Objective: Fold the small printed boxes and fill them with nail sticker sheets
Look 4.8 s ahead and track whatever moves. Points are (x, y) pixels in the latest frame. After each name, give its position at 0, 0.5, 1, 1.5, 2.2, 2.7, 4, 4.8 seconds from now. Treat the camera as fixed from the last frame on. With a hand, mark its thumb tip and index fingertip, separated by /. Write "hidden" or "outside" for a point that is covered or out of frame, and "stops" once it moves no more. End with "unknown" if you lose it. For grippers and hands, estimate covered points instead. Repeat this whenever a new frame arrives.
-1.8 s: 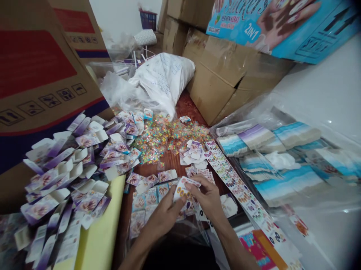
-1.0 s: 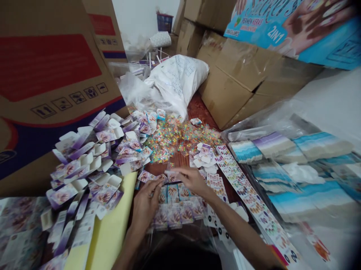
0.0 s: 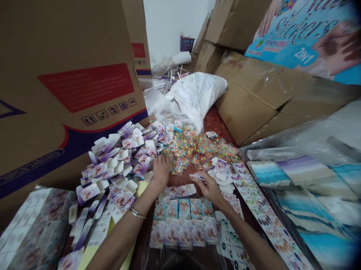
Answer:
nail sticker sheet: (198, 177) (204, 184) (198, 186) (190, 191) hidden hidden hidden hidden
small blue printed box: hidden (165, 160) (186, 197) (184, 195) (191, 195) (185, 200) (206, 192) (209, 207)
small colorful candy packet: (195, 179) (200, 187) (194, 189) hidden hidden hidden hidden hidden
left hand: (165, 163)/(168, 156) (168, 162)/(168, 150) (180, 204)/(189, 196) (178, 199)/(182, 185) (189, 206)/(187, 185) (186, 208)/(182, 189) (193, 216)/(191, 205) (201, 216)/(201, 219)
right hand: (197, 179)/(193, 177) (202, 185)/(201, 182) (194, 186)/(198, 190) (190, 193)/(186, 195) (200, 207)/(197, 195) (191, 205)/(187, 200) (212, 186)/(208, 184) (209, 202)/(203, 194)

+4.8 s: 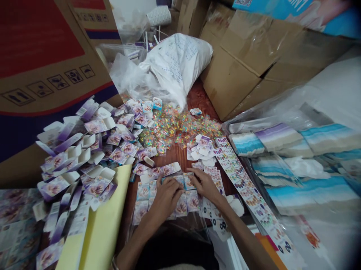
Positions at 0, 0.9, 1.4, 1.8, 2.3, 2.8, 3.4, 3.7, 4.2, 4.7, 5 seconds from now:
small blue printed box: (190, 181) hidden hidden (190, 189) stops
nail sticker sheet: (248, 191) (249, 174) (187, 176) (156, 174) (160, 193) (160, 196) (179, 196) (167, 199) (149, 154) (151, 138) (166, 138)
left hand: (183, 190)/(183, 193) (197, 190)/(200, 185) (180, 162)/(182, 158) (166, 155)/(168, 153) (185, 168)/(182, 163) (187, 167)/(183, 162) (180, 168)/(190, 174) (171, 167)/(182, 165) (158, 139)/(172, 136) (158, 135)/(177, 137) (173, 157)/(175, 155)
right hand: (191, 177)/(186, 170) (250, 179)/(254, 169) (189, 178)/(182, 163) (189, 173)/(184, 173) (187, 176)/(184, 176) (189, 185)/(186, 185) (210, 174)/(203, 166) (184, 196)/(179, 177) (173, 173)/(174, 151) (178, 166)/(171, 154) (185, 160)/(182, 146)

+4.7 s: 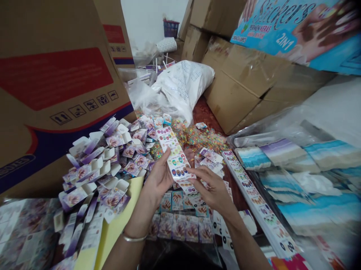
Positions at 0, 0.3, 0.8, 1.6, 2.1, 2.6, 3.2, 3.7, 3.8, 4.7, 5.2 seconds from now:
nail sticker sheet: (175, 156) (187, 157) (197, 165) (185, 189) (183, 189) (182, 198) (187, 150) (187, 150) (192, 152) (183, 171) (186, 160)
left hand: (173, 151)/(189, 152) (188, 171)/(189, 170) (177, 168)/(185, 172) (185, 200)/(186, 182) (181, 191)/(181, 188) (177, 200)/(176, 203) (179, 188)/(182, 183) (183, 195)/(186, 187) (181, 193)/(184, 187) (177, 170)/(179, 169) (176, 163)/(179, 158)
right hand: (193, 180)/(187, 168) (199, 175)/(196, 161) (199, 185)/(193, 178) (188, 183)/(186, 178) (184, 197)/(180, 184) (183, 200)/(181, 203) (186, 154)/(187, 152) (184, 154)/(186, 152) (189, 152)/(190, 154) (181, 173)/(181, 173) (194, 162)/(190, 160)

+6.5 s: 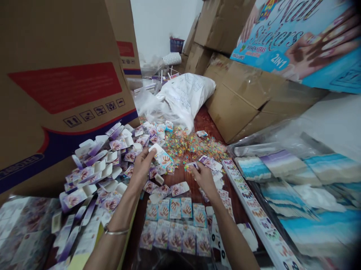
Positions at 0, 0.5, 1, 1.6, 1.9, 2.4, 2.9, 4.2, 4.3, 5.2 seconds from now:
nail sticker sheet: (192, 167) (193, 167) (199, 166) (191, 175) (189, 179) (197, 171) (193, 176) (189, 184) (189, 184) hidden
small blue printed box: (161, 156) (184, 174) (179, 172) (184, 177) (182, 185) (182, 182) (182, 182) (184, 186) stops
small colorful candy packet: (188, 169) hidden hidden hidden (186, 187) (195, 178) (191, 180) hidden hidden hidden
left hand: (156, 148)/(158, 150) (182, 166)/(182, 169) (177, 164)/(176, 166) (181, 174)/(182, 169) (181, 177)/(183, 173) (188, 188)/(181, 174) (183, 187)/(178, 176) (180, 191)/(184, 180) (179, 190)/(183, 178) (180, 195)/(180, 179)
right hand: (191, 167)/(192, 172) (190, 169)/(191, 174) (201, 164)/(200, 169) (189, 175)/(188, 179) (186, 180)/(186, 183) (199, 171)/(198, 175) (195, 179)/(194, 180) (190, 183)/(190, 186) (190, 185)/(188, 186) (190, 189)/(184, 182)

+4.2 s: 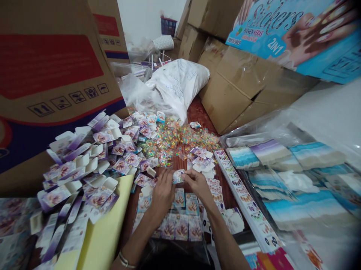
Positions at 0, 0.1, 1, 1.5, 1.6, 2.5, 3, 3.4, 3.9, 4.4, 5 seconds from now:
small blue printed box: (177, 177) (176, 177) (175, 178) (174, 182) (172, 182) (171, 182) (180, 194) (180, 199) stops
nail sticker sheet: hidden hidden hidden hidden hidden (245, 198) (245, 198) (245, 198) (239, 185) (237, 186) (213, 186)
left hand: (172, 183)/(176, 171) (171, 182)/(175, 170) (172, 186)/(172, 171) (176, 190)/(170, 173) (174, 189)/(168, 171) (169, 188)/(168, 173) (169, 194)/(171, 188) (172, 191)/(174, 186) (206, 199)/(209, 196) (225, 185)/(225, 183) (184, 175)/(190, 174)
right hand: (182, 174)/(182, 177) (182, 176)/(180, 177) (182, 181)/(175, 174) (180, 188)/(176, 178) (179, 186)/(176, 178) (173, 186)/(167, 178) (186, 181)/(183, 181) (214, 179)/(208, 175) (238, 195)/(244, 187) (226, 194)/(237, 177) (212, 194)/(207, 192)

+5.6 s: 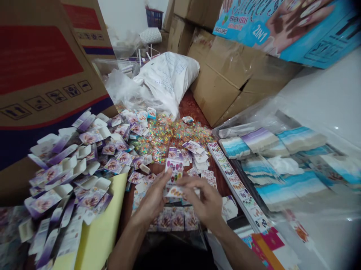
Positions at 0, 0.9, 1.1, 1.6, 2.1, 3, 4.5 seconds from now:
nail sticker sheet: (175, 178) (171, 185) (168, 187) (163, 161) (168, 151) (177, 155) (162, 161)
small blue printed box: hidden hidden hidden hidden hidden (146, 156) (147, 167)
small colorful candy packet: hidden hidden hidden hidden hidden (172, 157) (157, 164)
left hand: (172, 171)/(178, 168) (172, 184)/(169, 187) (167, 184)/(162, 188) (135, 175)/(141, 164) (138, 157)/(145, 148) (140, 148)/(141, 144) (148, 170)/(147, 155)
right hand: (183, 190)/(181, 189) (175, 196)/(171, 180) (168, 191)/(165, 190) (167, 164)/(161, 164) (169, 158)/(165, 157) (174, 159)/(175, 161) (160, 165)/(160, 163)

